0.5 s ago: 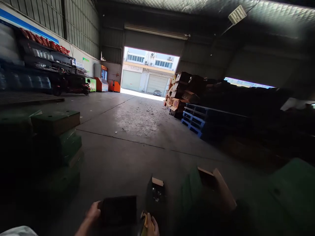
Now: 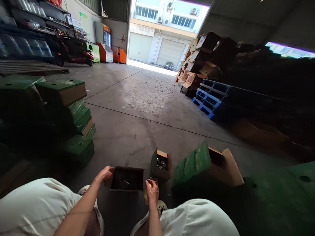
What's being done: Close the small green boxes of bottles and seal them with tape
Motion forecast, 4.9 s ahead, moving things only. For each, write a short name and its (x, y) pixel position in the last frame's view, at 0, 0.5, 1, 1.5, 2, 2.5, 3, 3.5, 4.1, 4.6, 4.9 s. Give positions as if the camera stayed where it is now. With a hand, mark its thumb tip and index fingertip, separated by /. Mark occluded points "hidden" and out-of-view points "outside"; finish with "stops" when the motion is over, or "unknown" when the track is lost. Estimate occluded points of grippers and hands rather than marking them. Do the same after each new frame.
orange and yellow tape dispenser: (147, 193) (147, 182) (147, 181) (147, 182) (146, 182) (148, 181) (145, 173) (138, 172) (138, 168) (134, 173) (133, 174)
right hand: (148, 181)/(146, 180) (140, 181)/(144, 181) (139, 180)/(145, 179) (141, 183)/(145, 179) (142, 179)/(144, 178) (143, 182)/(145, 178) (139, 180)/(140, 174) (127, 190)/(128, 178) (128, 180)/(129, 172) (131, 184)/(130, 171) (127, 182)/(134, 169)

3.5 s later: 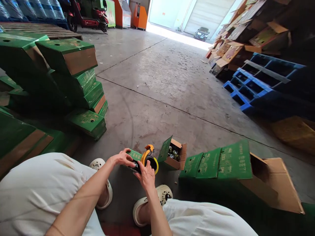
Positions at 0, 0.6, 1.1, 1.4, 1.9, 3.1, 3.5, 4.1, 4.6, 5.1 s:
small green cardboard box: (135, 161) (134, 158) (133, 162) (133, 164) (137, 164) (135, 165) (131, 163) (130, 163) (132, 165) (130, 166)
orange and yellow tape dispenser: (150, 160) (149, 157) (145, 162) (144, 162) (152, 159) (147, 154) (143, 159) (144, 164) (138, 161) (137, 162)
left hand: (134, 165)/(131, 161) (133, 164)/(134, 154) (132, 161)/(135, 153) (133, 174)/(135, 153) (129, 175)/(136, 155) (135, 172)/(139, 159) (135, 173)/(139, 160) (136, 174)/(139, 159) (133, 169)/(136, 162) (130, 150)/(130, 155)
right hand: (137, 174)/(138, 163) (138, 165)/(140, 158) (141, 170)/(141, 157) (137, 167)/(145, 157) (145, 165)/(152, 154) (144, 160)/(152, 150) (142, 159)/(145, 157) (141, 154)/(145, 164) (136, 159)/(138, 164) (136, 160)/(139, 165)

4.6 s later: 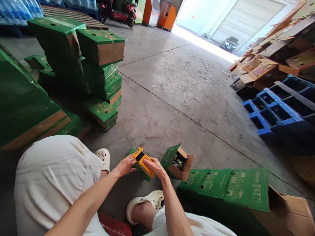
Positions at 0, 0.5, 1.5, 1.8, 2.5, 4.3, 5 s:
small green cardboard box: (136, 164) (137, 166) (137, 166) (137, 166) (137, 166) (139, 163) (143, 163)
left hand: (136, 168)/(140, 162) (138, 149)/(136, 154) (138, 151)/(135, 153) (137, 149)/(135, 151) (117, 143)/(119, 144) (132, 151)/(132, 155) (131, 170)/(136, 149)

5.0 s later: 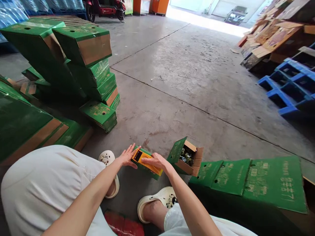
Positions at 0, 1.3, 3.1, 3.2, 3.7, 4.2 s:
small green cardboard box: (145, 163) (144, 164) (137, 163) stops
orange and yellow tape dispenser: (147, 162) (160, 174) (180, 193) (177, 191) (161, 179) (163, 176)
left hand: (137, 170)/(140, 148) (136, 171)/(149, 155) (143, 179)/(156, 161) (143, 179)/(156, 161) (134, 174)/(147, 157) (131, 171)/(145, 154)
right hand: (141, 161)/(150, 166) (155, 173)/(161, 174) (175, 192)/(183, 196) (171, 189)/(177, 191) (153, 177)/(157, 175) (158, 176)/(162, 174)

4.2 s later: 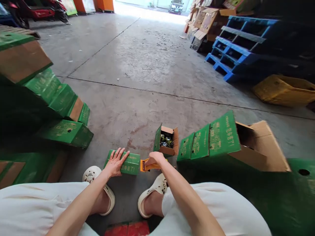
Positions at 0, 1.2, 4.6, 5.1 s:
small green cardboard box: (123, 163) (116, 167) (122, 154) (117, 153)
orange and yellow tape dispenser: (150, 165) (137, 159) (135, 169) (135, 171)
left hand: (121, 174)/(129, 152) (128, 144)/(129, 148) (121, 172)/(117, 150) (115, 167)/(112, 145)
right hand: (146, 167)/(149, 163) (133, 155)/(139, 161) (130, 165)/(136, 174) (131, 166)/(136, 175)

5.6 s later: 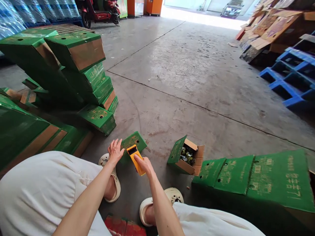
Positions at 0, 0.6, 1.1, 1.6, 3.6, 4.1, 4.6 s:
small green cardboard box: (132, 146) (131, 143) (134, 151) (133, 148) (139, 149) (136, 149) (137, 148)
orange and yellow tape dispenser: (137, 160) (134, 157) (139, 164) (145, 172) (149, 163) (161, 180) (150, 168)
left hand: (124, 150)/(122, 139) (129, 157)/(124, 139) (130, 164)/(129, 144) (128, 157)/(127, 141) (137, 165)/(137, 146) (132, 159)/(133, 142) (132, 161)/(135, 142)

